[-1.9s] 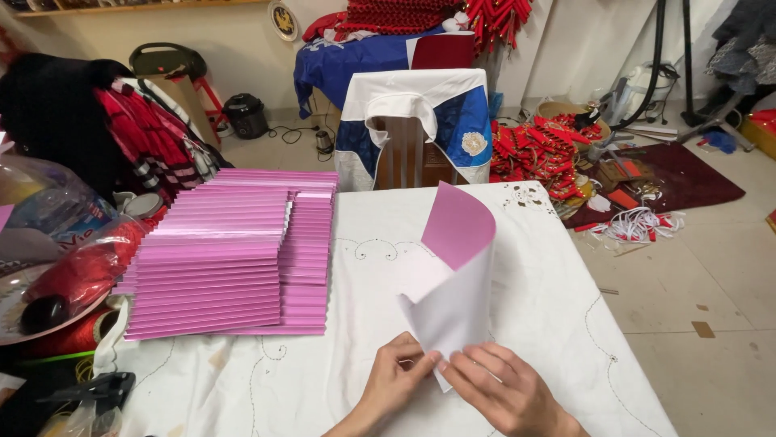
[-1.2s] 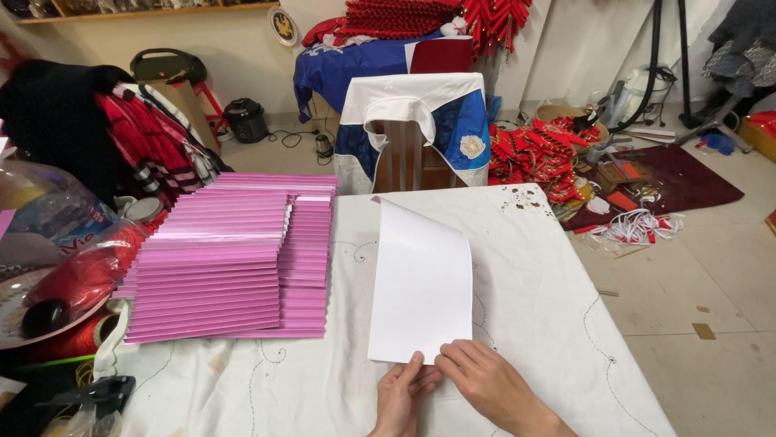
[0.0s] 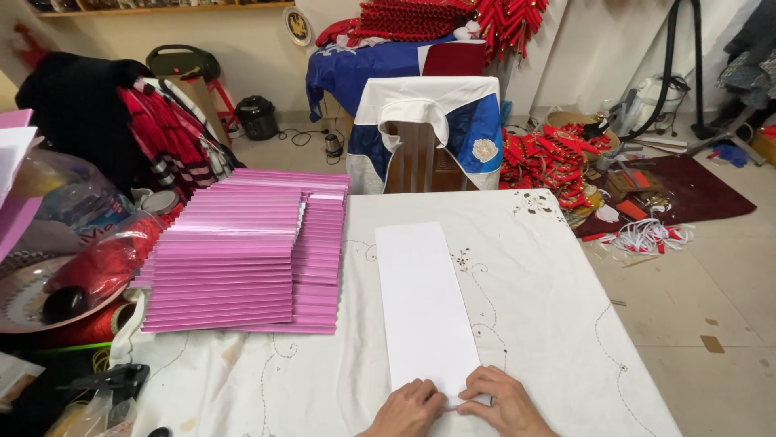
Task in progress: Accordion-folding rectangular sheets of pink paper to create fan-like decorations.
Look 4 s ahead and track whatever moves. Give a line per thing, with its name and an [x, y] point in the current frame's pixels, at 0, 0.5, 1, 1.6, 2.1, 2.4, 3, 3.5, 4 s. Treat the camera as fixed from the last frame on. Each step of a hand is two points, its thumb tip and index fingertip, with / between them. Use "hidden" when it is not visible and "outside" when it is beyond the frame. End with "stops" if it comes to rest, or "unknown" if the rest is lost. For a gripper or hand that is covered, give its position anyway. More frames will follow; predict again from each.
left hand: [435, 407]/[434, 405] [430, 403]/[443, 390] [424, 389]/[426, 386] [421, 383]/[423, 404] [427, 381]/[429, 400] [434, 383]/[429, 398] [429, 395]/[426, 389] [428, 407]/[426, 392] [420, 401]/[424, 391]
right hand: [458, 411]/[463, 403] [456, 404]/[458, 393] [454, 397]/[457, 391] [443, 395]/[445, 385] [453, 379]/[448, 381] [448, 388]/[448, 380] [450, 403]/[450, 383] [450, 413]/[448, 386] [459, 401]/[449, 385]

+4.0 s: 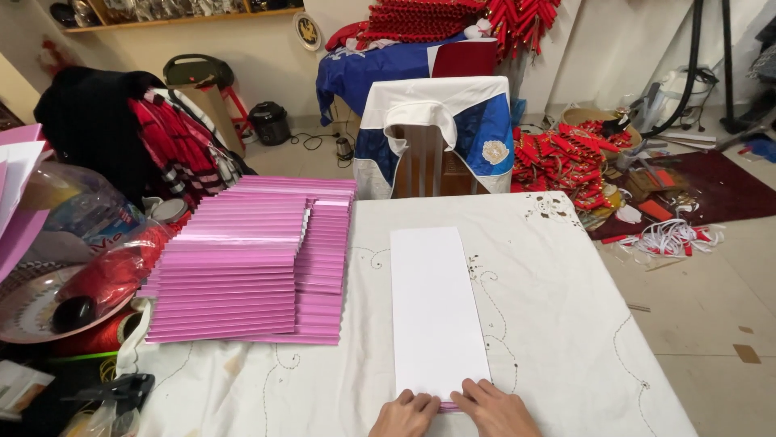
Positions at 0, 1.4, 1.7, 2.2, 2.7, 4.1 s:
pink paper sheet with white back: [435, 313] [434, 313] [434, 314] [434, 316] [428, 321] [449, 337]
left hand: [427, 414]/[430, 403] [420, 402]/[429, 398] [429, 398]/[432, 392] [421, 399]/[430, 393] [447, 402]/[437, 398] [437, 417]/[400, 411]
right hand: [466, 415]/[456, 398] [469, 402]/[453, 396] [464, 397]/[449, 394] [460, 399]/[447, 396] [460, 400]/[458, 402] [483, 408]/[478, 391]

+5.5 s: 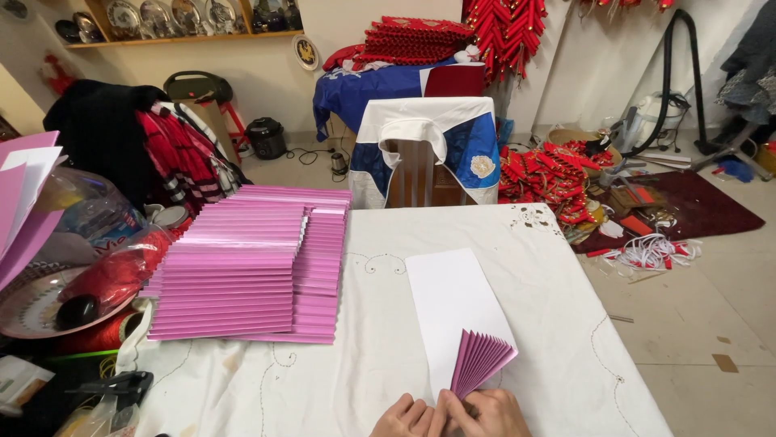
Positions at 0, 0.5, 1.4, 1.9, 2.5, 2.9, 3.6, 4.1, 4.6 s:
pink paper sheet with white back: [458, 322] [453, 291] [434, 314] [434, 311] [430, 307] [426, 315] [427, 321] [416, 318] [403, 316]
left hand: [451, 410]/[440, 396] [454, 412]/[459, 396] [426, 412]/[418, 395] [424, 397]/[421, 391] [422, 392]/[436, 369] [434, 397]/[431, 371] [418, 388]/[427, 381] [426, 391]/[427, 374] [431, 386]/[414, 379]
right hand: [446, 396]/[473, 423] [488, 366]/[476, 337] [447, 403]/[451, 394] [446, 400]/[449, 395] [459, 386]/[454, 393] [437, 407]/[436, 381] [441, 397]/[439, 381] [452, 390]/[437, 379] [462, 386]/[447, 372]

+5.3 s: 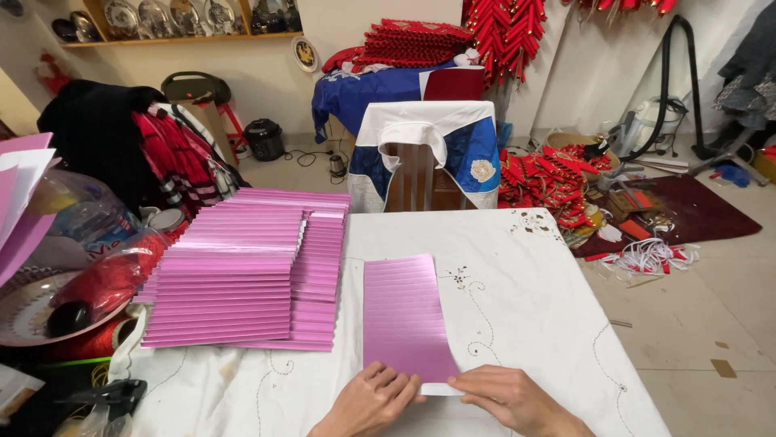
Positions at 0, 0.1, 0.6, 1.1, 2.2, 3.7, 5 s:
pink paper sheet with white back: [405, 323] [401, 322] [400, 323] [429, 330] [447, 324] [436, 331] [436, 320]
left hand: [427, 393]/[409, 384] [427, 392]/[410, 382] [429, 396]/[410, 390] [446, 408]/[431, 398] [427, 396]/[411, 398] [435, 407]/[427, 395] [434, 407]/[440, 378]
right hand: [465, 401]/[452, 383] [466, 403]/[449, 381] [468, 399]/[450, 392] [476, 415]/[452, 402] [467, 395]/[454, 384] [457, 401]/[446, 391] [446, 398]/[451, 420]

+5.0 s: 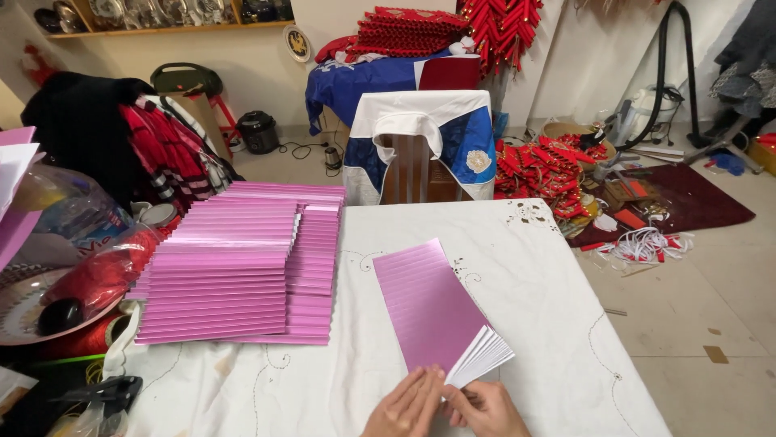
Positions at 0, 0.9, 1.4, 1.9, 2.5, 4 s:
left hand: [431, 399]/[438, 371] [415, 398]/[412, 402] [425, 402]/[422, 397] [417, 398]/[414, 399] [425, 394]/[414, 393] [409, 400]/[420, 393]
right hand: [444, 389]/[449, 411] [444, 410]/[438, 387] [441, 407]/[448, 400] [456, 399]/[453, 397] [458, 395]/[449, 389] [478, 395]/[454, 385]

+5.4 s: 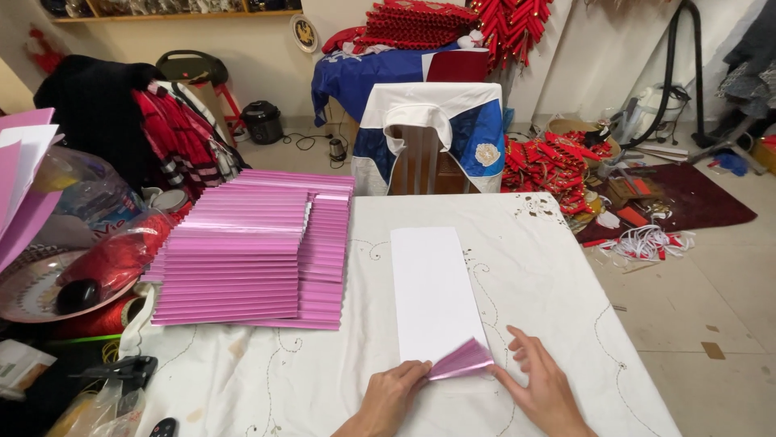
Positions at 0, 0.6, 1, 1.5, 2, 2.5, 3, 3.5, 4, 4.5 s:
pink paper sheet with white back: [435, 301] [429, 288] [456, 276] [436, 307] [435, 306] [436, 303] [444, 301] [435, 303] [437, 303] [442, 302]
left hand: [421, 379]/[429, 366] [428, 379]/[435, 365] [452, 408]/[463, 403] [433, 393]/[428, 388] [426, 394]/[428, 388] [425, 384]/[431, 383] [442, 381]/[434, 364] [449, 366]/[435, 347] [449, 362]/[439, 349] [457, 367]/[446, 341]
right hand: [490, 370]/[501, 340] [433, 363]/[449, 385] [498, 369]/[476, 338] [458, 398]/[460, 387] [476, 390]/[472, 387] [476, 381]/[466, 382] [480, 374]/[459, 359] [459, 372]/[453, 344] [459, 364]/[454, 346] [464, 359]/[455, 350]

